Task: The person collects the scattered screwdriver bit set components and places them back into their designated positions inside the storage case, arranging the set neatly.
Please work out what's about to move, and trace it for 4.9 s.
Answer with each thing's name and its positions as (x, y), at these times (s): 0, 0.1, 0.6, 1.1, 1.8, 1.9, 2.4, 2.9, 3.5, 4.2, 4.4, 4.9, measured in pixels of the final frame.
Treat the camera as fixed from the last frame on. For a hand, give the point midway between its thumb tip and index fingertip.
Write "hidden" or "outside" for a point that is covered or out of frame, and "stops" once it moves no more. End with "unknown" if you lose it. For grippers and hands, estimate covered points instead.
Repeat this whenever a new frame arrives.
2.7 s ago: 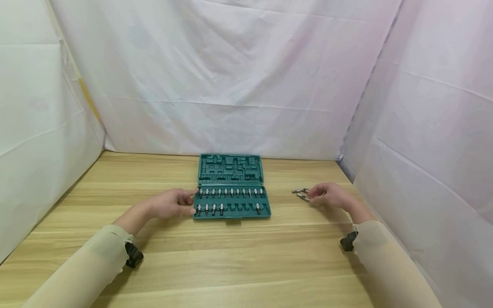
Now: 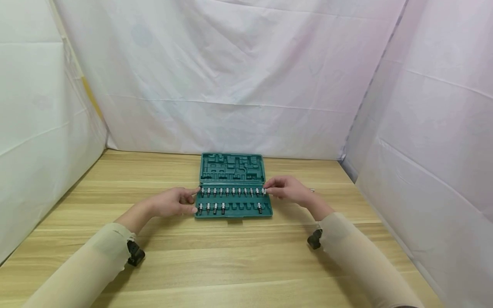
silver screwdriver bit socket: (265, 191) (260, 193) (241, 197) (231, 205) stops
right hand: (266, 190) (261, 191) (241, 197) (231, 202) (230, 203) (230, 204) (226, 203) (225, 203) (226, 203) (234, 198) (248, 193) (295, 185)

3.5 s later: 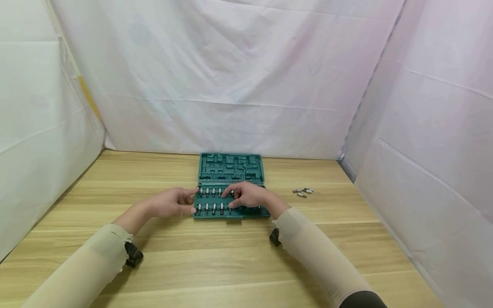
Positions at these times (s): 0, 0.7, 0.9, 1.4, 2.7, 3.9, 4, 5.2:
silver screwdriver bit socket: (307, 189) (307, 189) (307, 189) hidden (309, 189) (303, 179) (296, 179) (245, 194)
right hand: (224, 203) (233, 198) (247, 193) (294, 185) (313, 191) (304, 179) (296, 179) (245, 193)

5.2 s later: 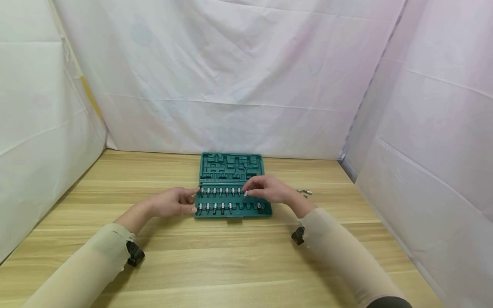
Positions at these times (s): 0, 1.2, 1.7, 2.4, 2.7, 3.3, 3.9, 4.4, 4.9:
silver screwdriver bit socket: (246, 193) (237, 206) stops
right hand: (246, 193) (236, 204) (233, 203) (232, 203) (233, 203) (235, 202) (255, 190) (285, 186) (307, 184)

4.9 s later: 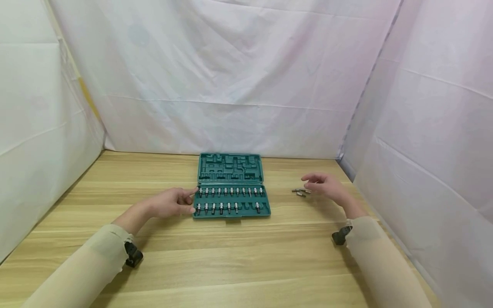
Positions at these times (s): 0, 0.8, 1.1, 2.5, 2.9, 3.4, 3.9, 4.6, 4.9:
silver screwdriver bit socket: (307, 191) (307, 191) (306, 191) (315, 186) (304, 180) (283, 182) (262, 188) (245, 201) (244, 203)
right hand: (305, 184) (310, 192) (309, 193) (317, 188) (307, 180) (285, 181) (264, 186) (244, 199) (242, 201)

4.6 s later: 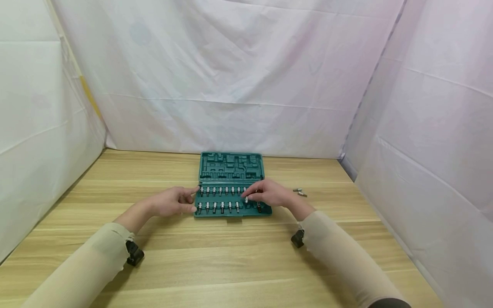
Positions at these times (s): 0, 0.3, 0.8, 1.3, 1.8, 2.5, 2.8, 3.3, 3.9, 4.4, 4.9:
right hand: (245, 198) (244, 200) (244, 202) (245, 202) (241, 202) (241, 202) (241, 202) (240, 201) (242, 200) (269, 188) (301, 190)

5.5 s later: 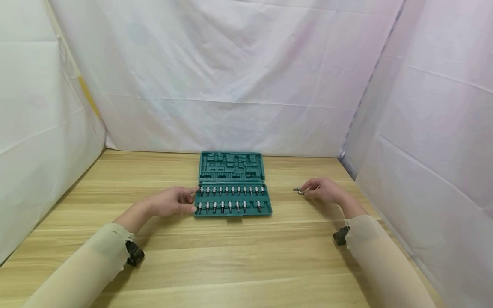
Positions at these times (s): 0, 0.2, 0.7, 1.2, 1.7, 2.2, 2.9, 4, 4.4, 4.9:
silver screwdriver bit socket: (302, 192) (302, 193) (296, 194) (283, 194) (275, 194) (268, 194) (253, 203) stops
right hand: (305, 194) (305, 195) (299, 196) (283, 193) (274, 194) (267, 195) (253, 201) (248, 202) stops

